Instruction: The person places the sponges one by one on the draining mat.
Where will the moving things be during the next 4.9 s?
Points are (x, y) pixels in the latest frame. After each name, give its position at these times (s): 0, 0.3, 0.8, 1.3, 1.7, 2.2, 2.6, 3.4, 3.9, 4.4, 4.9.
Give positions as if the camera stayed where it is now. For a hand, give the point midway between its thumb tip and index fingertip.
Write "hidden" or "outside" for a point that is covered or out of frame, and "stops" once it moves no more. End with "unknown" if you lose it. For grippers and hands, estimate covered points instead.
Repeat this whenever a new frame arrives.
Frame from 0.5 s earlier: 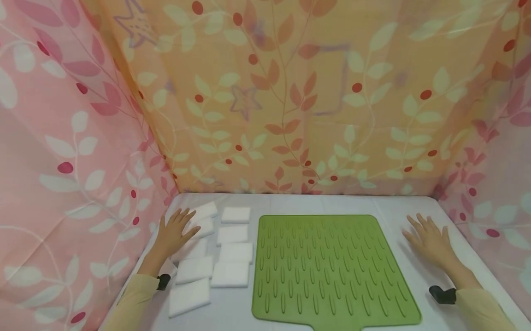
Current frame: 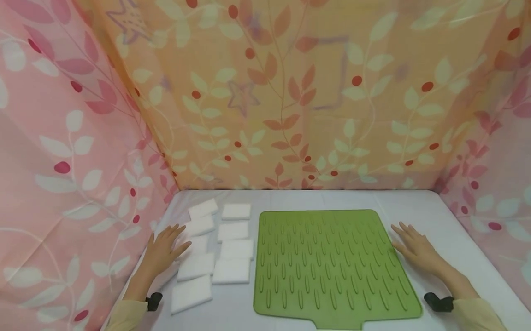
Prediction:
white rectangular sponge: hidden hidden (164, 268) (161, 272) (159, 273) (157, 266) (152, 263) (179, 245) (214, 231) (238, 226) (256, 223)
left hand: (184, 237) (174, 248) (162, 267) (159, 276) (155, 277) (153, 270) (149, 266) (177, 247) (212, 234) (236, 229) (253, 225)
right hand: (394, 235) (389, 240) (388, 245) stops

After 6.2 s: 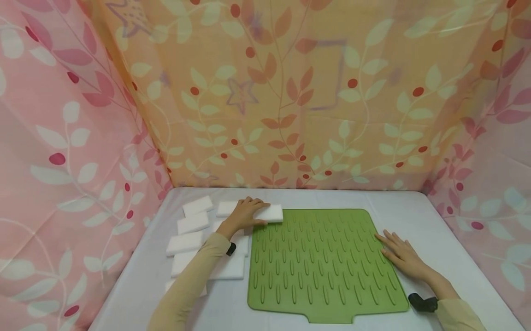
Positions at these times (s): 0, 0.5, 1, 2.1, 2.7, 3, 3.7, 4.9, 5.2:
left hand: (267, 215) (270, 216) (270, 217) (252, 222) (235, 232) (226, 239) (211, 255) (191, 286) (190, 289)

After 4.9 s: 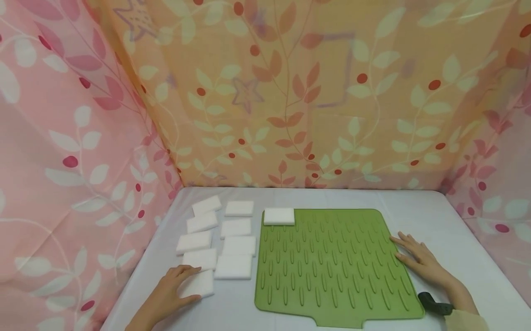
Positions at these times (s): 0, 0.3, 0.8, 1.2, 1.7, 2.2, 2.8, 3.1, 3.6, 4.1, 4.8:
white rectangular sponge: (196, 286) (196, 285) (196, 287) (201, 280) (230, 263) (262, 250) (276, 242) (278, 238) stops
left hand: (198, 284) (198, 287) (196, 289) (201, 283) (230, 266) (262, 253) (276, 243) (279, 240) stops

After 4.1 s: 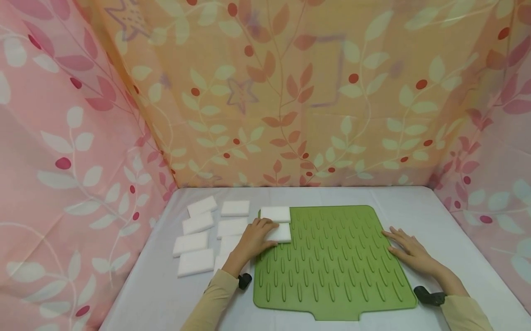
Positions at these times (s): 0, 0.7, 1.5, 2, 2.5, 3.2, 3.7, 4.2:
left hand: (277, 235) (276, 235) (253, 239) (230, 248) (206, 256) (197, 264) stops

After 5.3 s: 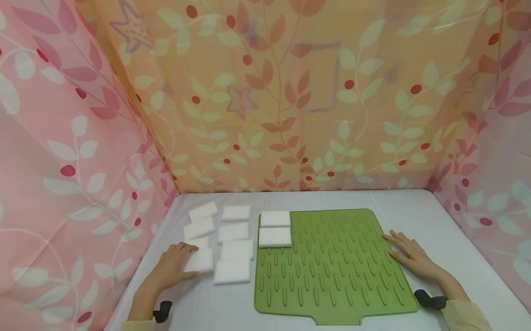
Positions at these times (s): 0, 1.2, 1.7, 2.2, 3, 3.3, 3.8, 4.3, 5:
white rectangular sponge: (198, 261) (232, 245) (248, 246) (258, 257) (268, 256) (274, 257) stops
left hand: (196, 264) (232, 250) (247, 250) (259, 258) (269, 260) (276, 261) (281, 261) (281, 262) (260, 255)

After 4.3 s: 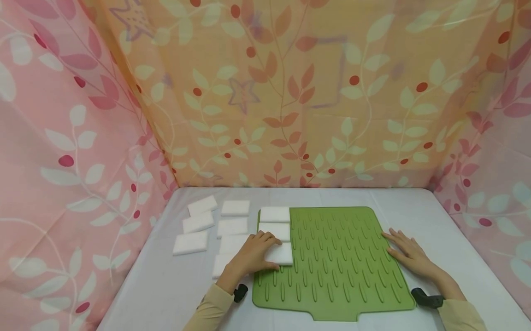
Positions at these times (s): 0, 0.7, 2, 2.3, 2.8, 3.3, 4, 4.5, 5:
white rectangular sponge: (191, 243) (191, 243) (191, 243) (195, 244) (195, 243) (194, 245) (202, 245) (212, 244) (228, 248)
left hand: (280, 258) (259, 251) (196, 245) (194, 245) (192, 245) (191, 247) (200, 246) (212, 245) (229, 249)

